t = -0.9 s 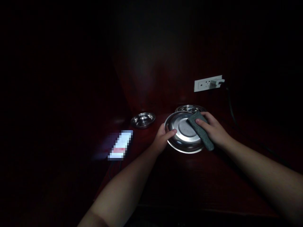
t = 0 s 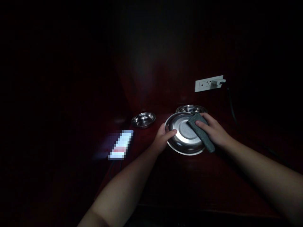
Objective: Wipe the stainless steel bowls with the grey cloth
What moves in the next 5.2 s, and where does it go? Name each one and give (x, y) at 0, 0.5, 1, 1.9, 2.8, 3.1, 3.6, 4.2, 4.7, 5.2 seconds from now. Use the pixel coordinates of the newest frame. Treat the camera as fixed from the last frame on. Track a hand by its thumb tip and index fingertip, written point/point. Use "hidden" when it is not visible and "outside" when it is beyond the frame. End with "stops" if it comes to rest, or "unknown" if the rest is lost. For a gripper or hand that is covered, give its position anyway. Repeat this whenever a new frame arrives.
left hand: (177, 130)/(174, 124) (177, 131)/(174, 124) (177, 131)/(174, 124) (175, 129)/(171, 126) (169, 125)/(170, 121) (181, 135)/(175, 124) (179, 131)/(175, 123) (176, 130)/(174, 125) (177, 130)/(176, 126) (173, 126)/(172, 123)
right hand: (194, 121)/(194, 119) (194, 122)/(194, 119) (194, 121)/(196, 116) (193, 122)/(195, 118) (197, 118)/(200, 115) (197, 118)/(201, 115) (195, 120)/(199, 117) (193, 122)/(196, 120) (193, 122)/(195, 121) (193, 121)/(197, 118)

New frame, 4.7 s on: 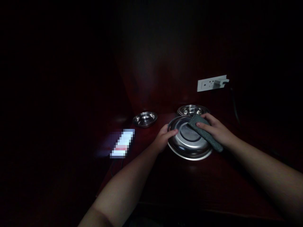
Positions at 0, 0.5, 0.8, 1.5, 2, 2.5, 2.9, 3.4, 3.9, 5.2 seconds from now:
stainless steel bowl: (190, 137) (189, 135) (188, 132) (188, 136) (189, 139) (189, 131) (187, 132) (187, 133) stops
right hand: (195, 123)/(197, 121) (195, 121)/(199, 119) (196, 119)/(201, 118) (193, 123)/(197, 122) (193, 123)/(197, 123) (198, 118)/(203, 118) (194, 124)/(200, 119) (200, 116)/(201, 120) (196, 120)/(199, 120) (196, 122)/(200, 119)

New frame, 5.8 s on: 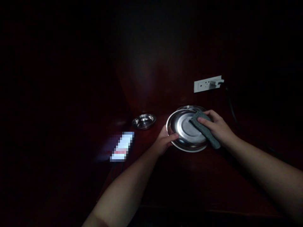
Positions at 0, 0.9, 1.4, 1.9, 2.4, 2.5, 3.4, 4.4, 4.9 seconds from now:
stainless steel bowl: (188, 131) (190, 136) (190, 136) (191, 128) (189, 129) (189, 129) (190, 133) (190, 138) (189, 137)
grey cloth: (205, 129) (206, 131) (206, 132) (209, 124) (205, 127) (205, 127) (206, 129) stops
right hand: (196, 119)/(201, 118) (194, 122)/(197, 120) (194, 123)/(197, 121) (203, 113)/(205, 113) (197, 119)/(200, 115) (197, 119)/(200, 115) (199, 117)/(199, 118) (196, 120)/(196, 120) (196, 120)/(197, 119)

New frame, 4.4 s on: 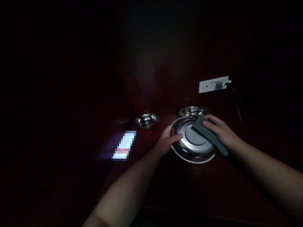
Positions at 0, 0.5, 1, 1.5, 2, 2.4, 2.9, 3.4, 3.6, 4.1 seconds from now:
stainless steel bowl: (193, 140) (192, 139) (191, 132) (192, 133) (192, 135) stops

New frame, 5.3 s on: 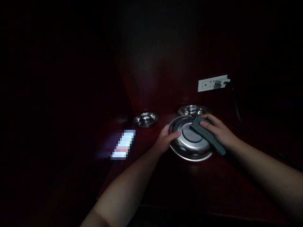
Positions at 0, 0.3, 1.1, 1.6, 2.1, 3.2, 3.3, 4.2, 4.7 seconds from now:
stainless steel bowl: (191, 138) (191, 138) (191, 129) (190, 132) (191, 135) (191, 134) (193, 131) (190, 132) (190, 133)
grey cloth: (208, 134) (208, 134) (209, 128) (208, 131) (209, 132) (209, 131) (211, 128) (207, 131) (208, 131)
left hand: (181, 133)/(178, 127) (181, 134)/(177, 127) (185, 139)/(179, 125) (183, 136)/(179, 124) (182, 134)/(179, 126) (178, 130)/(176, 124) (178, 131)/(176, 126) (183, 133)/(177, 124) (183, 133)/(178, 124)
right hand: (198, 122)/(199, 121) (198, 122)/(199, 121) (204, 117)/(206, 116) (202, 119)/(204, 117) (202, 119)/(203, 119) (202, 118)/(203, 117) (205, 116)/(207, 115) (199, 121)/(202, 117) (201, 119)/(202, 117)

